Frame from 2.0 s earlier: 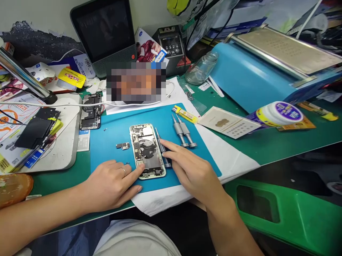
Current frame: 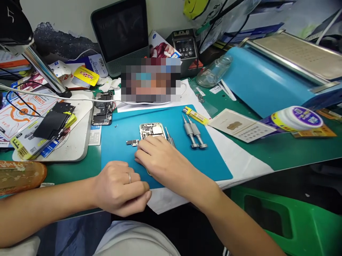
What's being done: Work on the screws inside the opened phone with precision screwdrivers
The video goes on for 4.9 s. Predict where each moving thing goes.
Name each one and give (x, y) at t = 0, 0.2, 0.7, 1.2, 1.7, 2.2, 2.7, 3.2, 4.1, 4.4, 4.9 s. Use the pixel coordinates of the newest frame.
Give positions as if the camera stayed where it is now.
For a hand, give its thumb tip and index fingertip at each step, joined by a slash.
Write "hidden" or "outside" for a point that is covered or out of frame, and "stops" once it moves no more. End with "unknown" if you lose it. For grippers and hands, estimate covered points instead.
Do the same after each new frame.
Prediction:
left hand: (148, 188)/(147, 194) (146, 179)/(142, 187) (148, 171)/(148, 170) (146, 168)/(146, 173) (147, 172)/(150, 172) (149, 170)/(151, 170) (152, 173)/(152, 177) (149, 163)/(150, 168) (150, 170)/(150, 176) (151, 171)/(150, 178) (148, 170)/(151, 169)
right hand: (141, 156)/(143, 164) (146, 155)/(149, 160) (152, 167)/(153, 171) (157, 166)/(155, 167) (160, 165)/(158, 168) (158, 170)/(155, 173) (158, 172)/(154, 174) (155, 169)/(147, 160) (160, 166)/(153, 166) (161, 167)/(156, 169) (159, 165)/(157, 167)

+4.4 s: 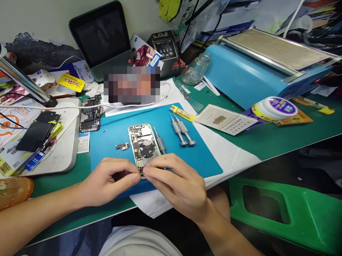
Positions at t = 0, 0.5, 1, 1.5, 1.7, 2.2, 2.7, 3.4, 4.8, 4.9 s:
tiny thin metal bracket: (142, 173) (143, 168) (144, 166) (147, 168) hidden hidden hidden hidden hidden hidden
left hand: (139, 176)/(139, 184) (137, 175)/(140, 173) (134, 176)/(143, 166) (137, 180)/(142, 169) (138, 179)/(142, 168) (141, 182)/(143, 169) (142, 184)/(143, 169) (143, 185)/(143, 168) (141, 183)/(141, 171) (141, 184)/(141, 171)
right hand: (147, 171)/(142, 174) (148, 168)/(146, 171) (146, 167)/(144, 170) (154, 168)/(149, 169) (153, 171)/(147, 171) (154, 171)/(146, 170) (153, 171)/(145, 170) (152, 172)/(146, 169) stops

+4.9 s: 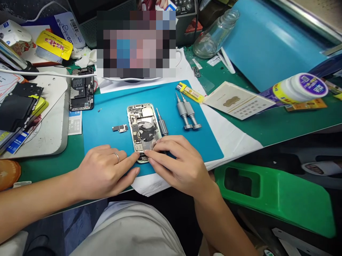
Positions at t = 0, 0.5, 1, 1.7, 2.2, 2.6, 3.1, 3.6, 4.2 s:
grey precision screwdriver with round cap: (190, 111) (190, 111) (190, 111) (190, 111) (190, 111) (190, 111) (190, 111) (189, 105) (262, 120)
left hand: (138, 168)/(138, 155) (139, 168)/(140, 155) (139, 168)/(139, 156) (138, 169)/(139, 156) (135, 167)/(140, 155) (134, 165)/(143, 151) (133, 167)/(142, 156) (133, 166)/(141, 157) (131, 165)/(142, 156)
right hand: (151, 156)/(146, 154) (150, 156)/(144, 155) (153, 156)/(144, 154) (152, 156)/(142, 154) (148, 155)/(144, 155) (148, 153)/(145, 152) (199, 129)/(192, 124) (193, 123)/(189, 113) (280, 120)/(269, 108)

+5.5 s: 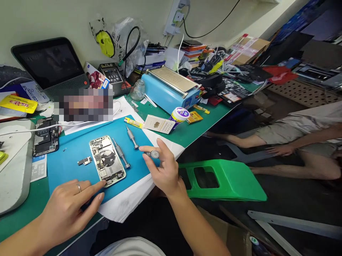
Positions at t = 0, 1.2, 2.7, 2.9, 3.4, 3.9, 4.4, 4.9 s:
grey precision screwdriver with round cap: (151, 154) (105, 155) (126, 149) (125, 151) stops
grey precision screwdriver with round cap: (131, 137) (131, 137) (131, 137) (131, 137) (131, 137) (144, 138) (102, 135) (100, 145)
left hand: (98, 194)/(107, 182) (100, 195)/(103, 189) (98, 192)/(107, 179) (98, 192)/(107, 178) (98, 192)/(107, 179) (87, 191)/(97, 187) (79, 173)/(76, 169) (84, 172)/(80, 169)
right hand: (145, 156)/(157, 138) (100, 162)/(100, 151) (132, 154)/(123, 158) (131, 157)/(124, 161) (136, 137)/(131, 133) (141, 136)/(135, 136) (90, 138)/(91, 144) (92, 147)/(95, 156)

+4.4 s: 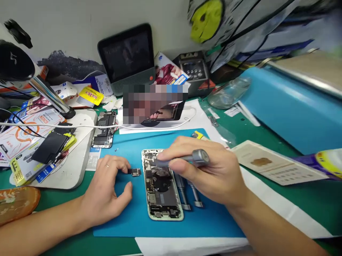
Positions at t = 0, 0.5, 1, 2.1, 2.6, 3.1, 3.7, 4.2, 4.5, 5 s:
grey precision screwdriver with round cap: (182, 160) (162, 162) (163, 163) (162, 163) (166, 164) (175, 164) (166, 177) (165, 175) (171, 170) (169, 172)
left hand: (126, 179)/(125, 175) (132, 180)/(130, 179) (133, 184)/(132, 180) (137, 178)/(140, 170) (137, 177)/(139, 180) (142, 192)/(143, 184) (131, 186)/(133, 184) (137, 188)/(139, 185) (136, 182)/(143, 176) (136, 181)/(143, 181)
right hand: (161, 157)/(156, 162) (151, 160)/(152, 172) (150, 162)/(152, 172) (148, 163)/(149, 173) (152, 162)/(153, 174) (160, 160)/(165, 174) (152, 179)/(158, 189) (152, 180)/(155, 189) (157, 171)/(158, 178) (157, 171)/(155, 178)

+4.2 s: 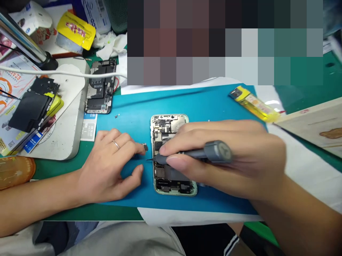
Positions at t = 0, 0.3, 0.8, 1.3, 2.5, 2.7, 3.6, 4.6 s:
grey precision screwdriver with round cap: (189, 155) (202, 147) (198, 150) (197, 152) (190, 145) (189, 145) (194, 145) (192, 146)
left hand: (140, 164)/(142, 160) (138, 158)/(148, 151) (138, 157)/(148, 157) (138, 158)/(146, 160) (136, 157)/(142, 162) (139, 158)/(146, 159) (137, 157)/(147, 157) (140, 159)/(143, 161)
right hand: (164, 159)/(167, 172) (178, 148)/(176, 160) (176, 149)/(170, 158) (172, 152)/(164, 159) (173, 149)/(179, 122) (175, 147)/(187, 125) (176, 147)/(183, 127) (176, 150)/(186, 128)

